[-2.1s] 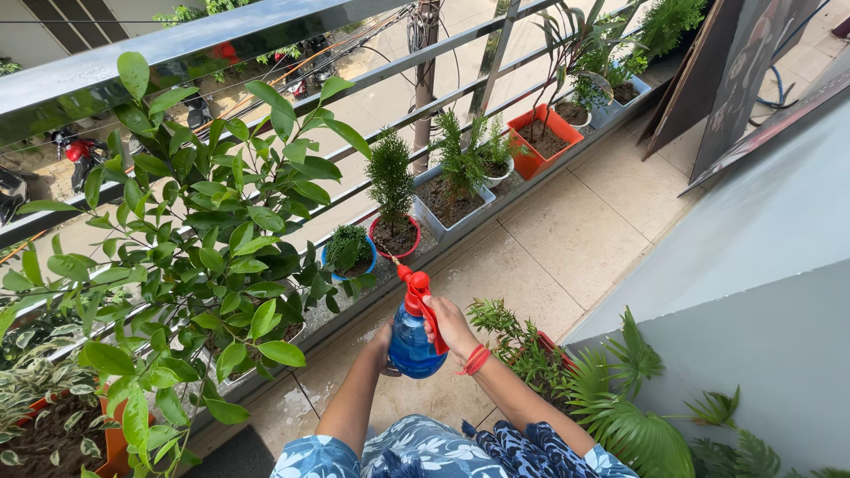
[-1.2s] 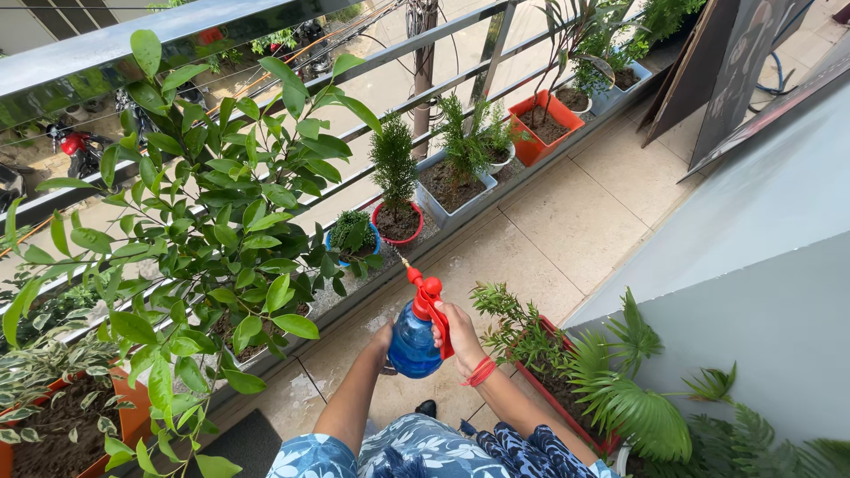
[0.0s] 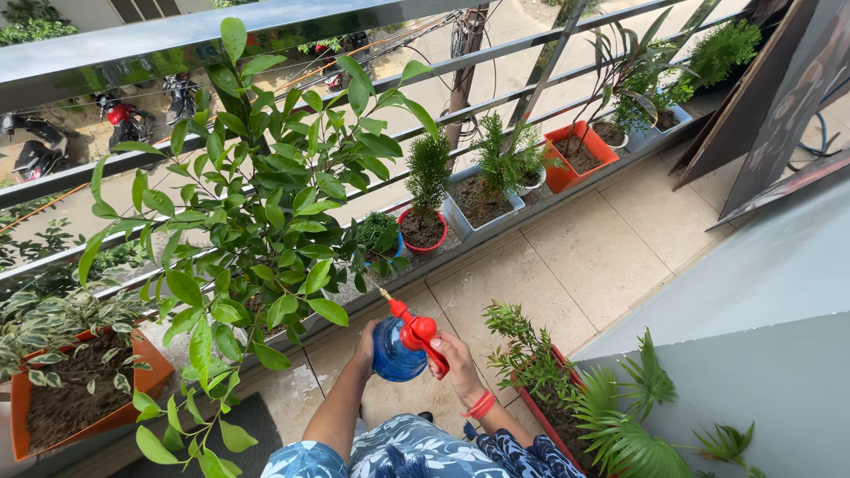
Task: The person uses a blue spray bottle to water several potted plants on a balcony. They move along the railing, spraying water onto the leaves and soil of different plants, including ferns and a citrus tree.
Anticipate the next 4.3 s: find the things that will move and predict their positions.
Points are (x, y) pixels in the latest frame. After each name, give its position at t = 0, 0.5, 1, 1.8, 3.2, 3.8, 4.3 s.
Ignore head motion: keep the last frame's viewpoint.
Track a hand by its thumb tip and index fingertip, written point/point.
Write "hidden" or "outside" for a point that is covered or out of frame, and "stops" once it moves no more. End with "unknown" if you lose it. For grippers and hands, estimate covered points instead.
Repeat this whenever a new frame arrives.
blue spray bottle with red pump top: (405, 344) (431, 358) (408, 342) (342, 412) outside (319, 453) (321, 454)
left hand: (380, 316)/(400, 324) (392, 308)/(381, 313) (512, 323)/(508, 318) (421, 373)/(418, 373) outside outside (355, 467)/(363, 464)
right hand: (437, 340)/(429, 347) (478, 336)/(459, 358) (467, 351)/(448, 362) (423, 400)/(404, 410) (434, 465)/(416, 453) (405, 431)/(402, 410) (393, 453)/(391, 430)

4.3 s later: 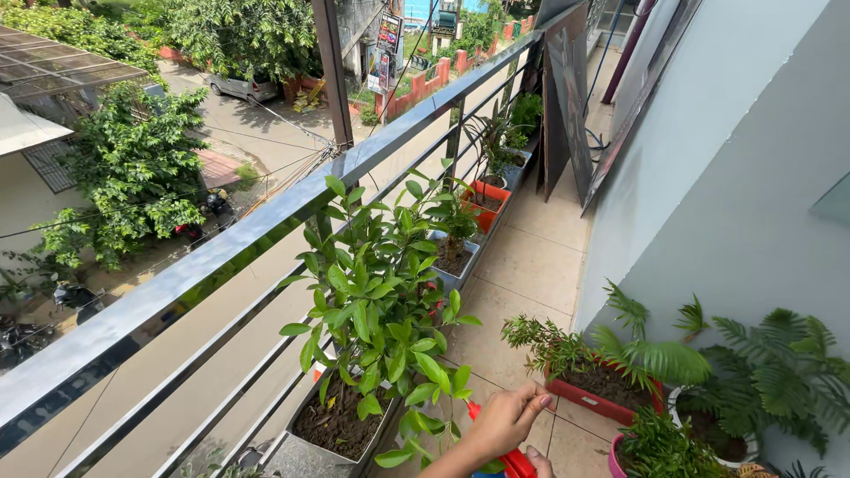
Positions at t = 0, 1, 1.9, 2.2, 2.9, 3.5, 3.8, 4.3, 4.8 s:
blue spray bottle with red pump top: (495, 459) outside outside outside (415, 410) (474, 388) (487, 379) (499, 363) (488, 349)
left hand: (547, 399)/(545, 404) (453, 470)/(475, 469) (391, 469)/(416, 477) outside (356, 416)/(385, 418) (390, 397)/(435, 390) (401, 376)/(448, 375) (398, 345)/(443, 345) (384, 331)/(430, 335)
right hand: (532, 436)/(514, 430) outside outside outside (484, 335)/(472, 365) (560, 326)/(538, 348) (593, 327)/(571, 344) (616, 320)/(593, 339) (610, 306)/(584, 330)

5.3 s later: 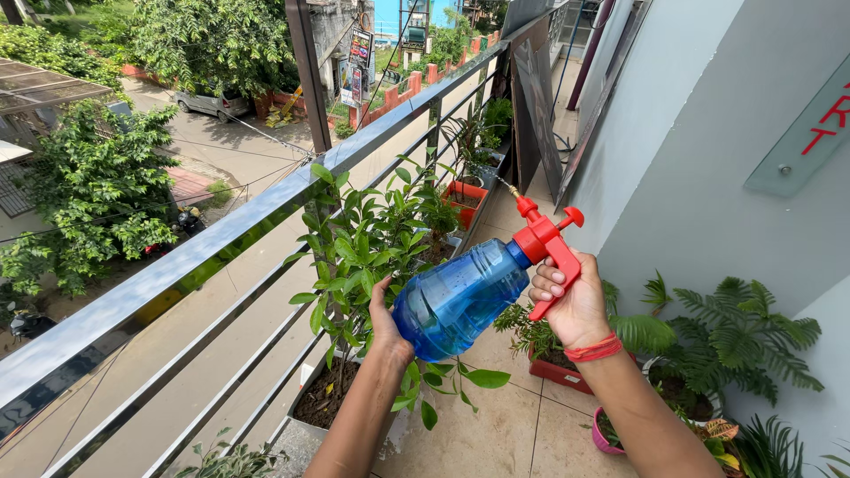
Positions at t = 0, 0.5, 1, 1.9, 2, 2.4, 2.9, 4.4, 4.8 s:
blue spray bottle with red pump top: (477, 287) (489, 280) (460, 299) (433, 382) (431, 388) (442, 411) (463, 453) outside outside
left hand: (385, 276)/(423, 284) (395, 259)/(434, 270) (383, 297)/(413, 298) (385, 399)/(410, 388) (381, 404)/(407, 392) (395, 421)/(424, 409) (439, 460)/(475, 461) outside (515, 475)/outside
right hand: (573, 247)/(558, 264) (602, 248)/(575, 267) (554, 246)/(532, 273) (484, 318)/(467, 346) (482, 328)/(453, 343) (485, 362)/(469, 386) (481, 393)/(478, 426) (611, 442)/(594, 466) (598, 440)/(572, 451)

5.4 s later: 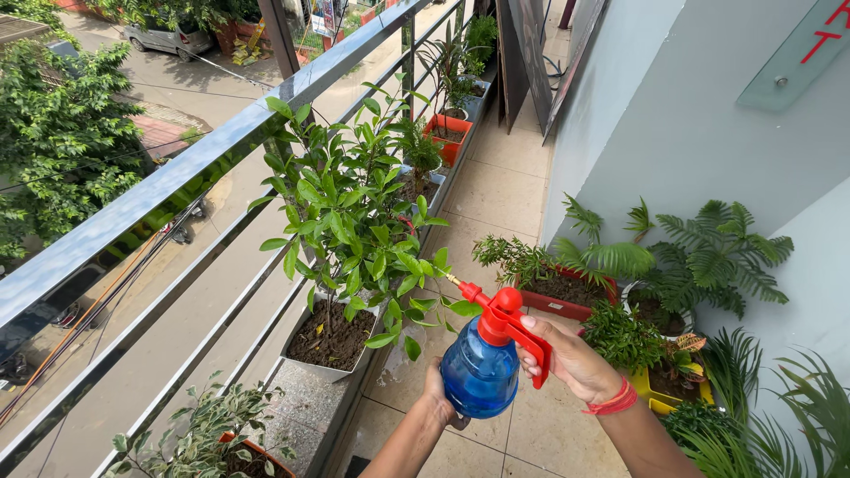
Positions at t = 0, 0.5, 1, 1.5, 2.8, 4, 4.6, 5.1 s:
blue spray bottle with red pump top: (485, 358) (465, 366) (404, 397) (368, 412) (366, 407) (526, 387) outside outside
left hand: (440, 358)/(475, 365) (431, 369)/(469, 373) (375, 399)/(407, 399) (338, 403)/(367, 410) (335, 408)/(357, 421) (496, 358)/(488, 376) (665, 423)/(654, 454) (702, 466)/outside
right hand: (531, 318)/(510, 333) (490, 325)/(481, 346) (422, 342)/(409, 360) (395, 358)/(382, 373) (387, 343)/(372, 360) (594, 390)/(574, 400) outside outside

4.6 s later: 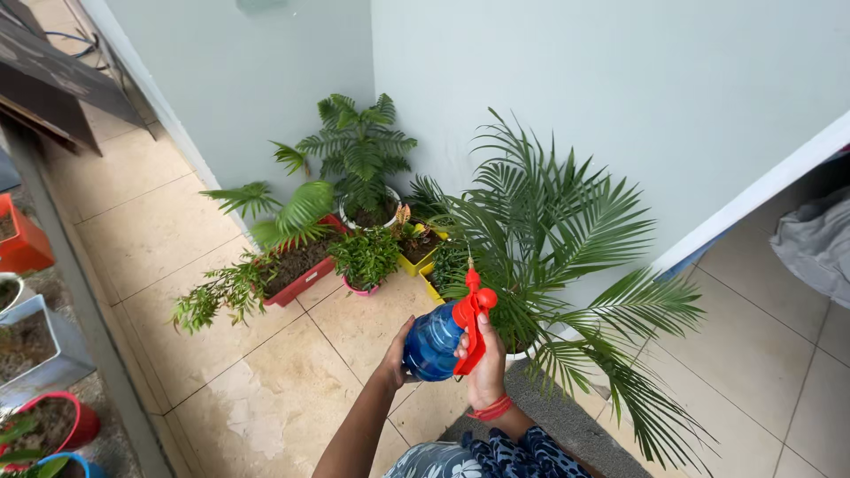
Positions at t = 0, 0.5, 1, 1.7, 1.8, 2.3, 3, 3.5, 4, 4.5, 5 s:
blue spray bottle with red pump top: (444, 336) (478, 341) (489, 364) (546, 349) (551, 348) (551, 348) (578, 342) (572, 337) (608, 320) (588, 331) (589, 327)
left hand: (408, 317)/(425, 336) (448, 314)/(471, 334) (468, 334)/(493, 352) (522, 317)/(542, 336) (526, 317)/(543, 334) (521, 324)/(543, 340) (547, 311)/(549, 330) (541, 304)/(543, 321) (573, 290)/(550, 290) (692, 292)/(697, 288) (672, 280)/(670, 282)
right hand: (485, 319)/(467, 325) (519, 340)/(504, 342) (518, 374)/(508, 381) (594, 352)/(577, 360) (603, 352)/(582, 361) (605, 349)/(583, 353) (638, 353)/(613, 350) (626, 353)/(603, 346) (660, 328)/(637, 334) (618, 330)/(600, 332) (612, 326)/(597, 332)

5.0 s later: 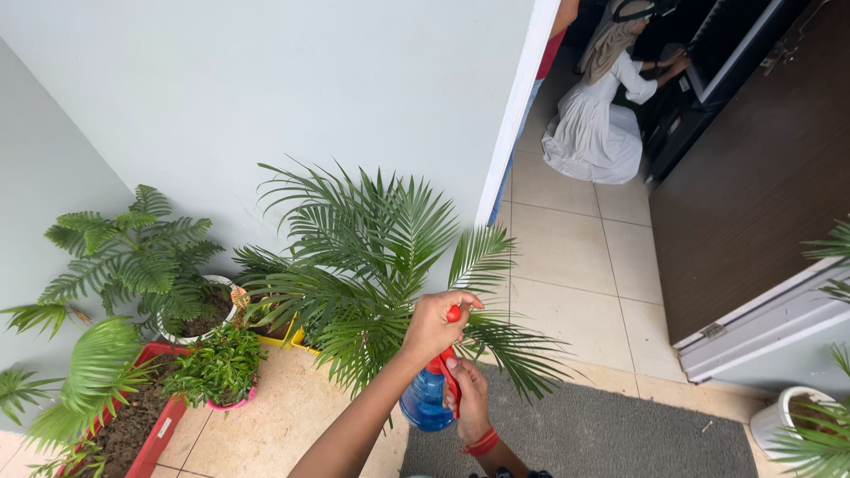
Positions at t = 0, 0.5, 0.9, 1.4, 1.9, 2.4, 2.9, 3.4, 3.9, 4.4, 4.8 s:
blue spray bottle with red pump top: (432, 388) (422, 383) (417, 380) (425, 401) (420, 392) (422, 388) (430, 389) (471, 366) (486, 376) (484, 368) (485, 390)
left hand: (472, 310)/(472, 313) (465, 282)/(439, 314) (453, 284)/(435, 316) (464, 320)/(444, 343) (468, 278)/(450, 309) (465, 317)/(442, 337) (474, 305)/(477, 321) (399, 333)/(402, 332) (447, 360)/(473, 375) (449, 356)/(472, 367) (457, 381)/(481, 399)
right hand: (455, 366)/(447, 376) (442, 359)/(438, 374) (437, 355)/(431, 368) (449, 365)/(442, 380) (445, 366)/(439, 383) (447, 362)/(438, 372) (460, 362)/(454, 377) (501, 337)/(492, 356) (527, 341)/(518, 360) (531, 328)/(520, 350) (528, 339)/(518, 364)

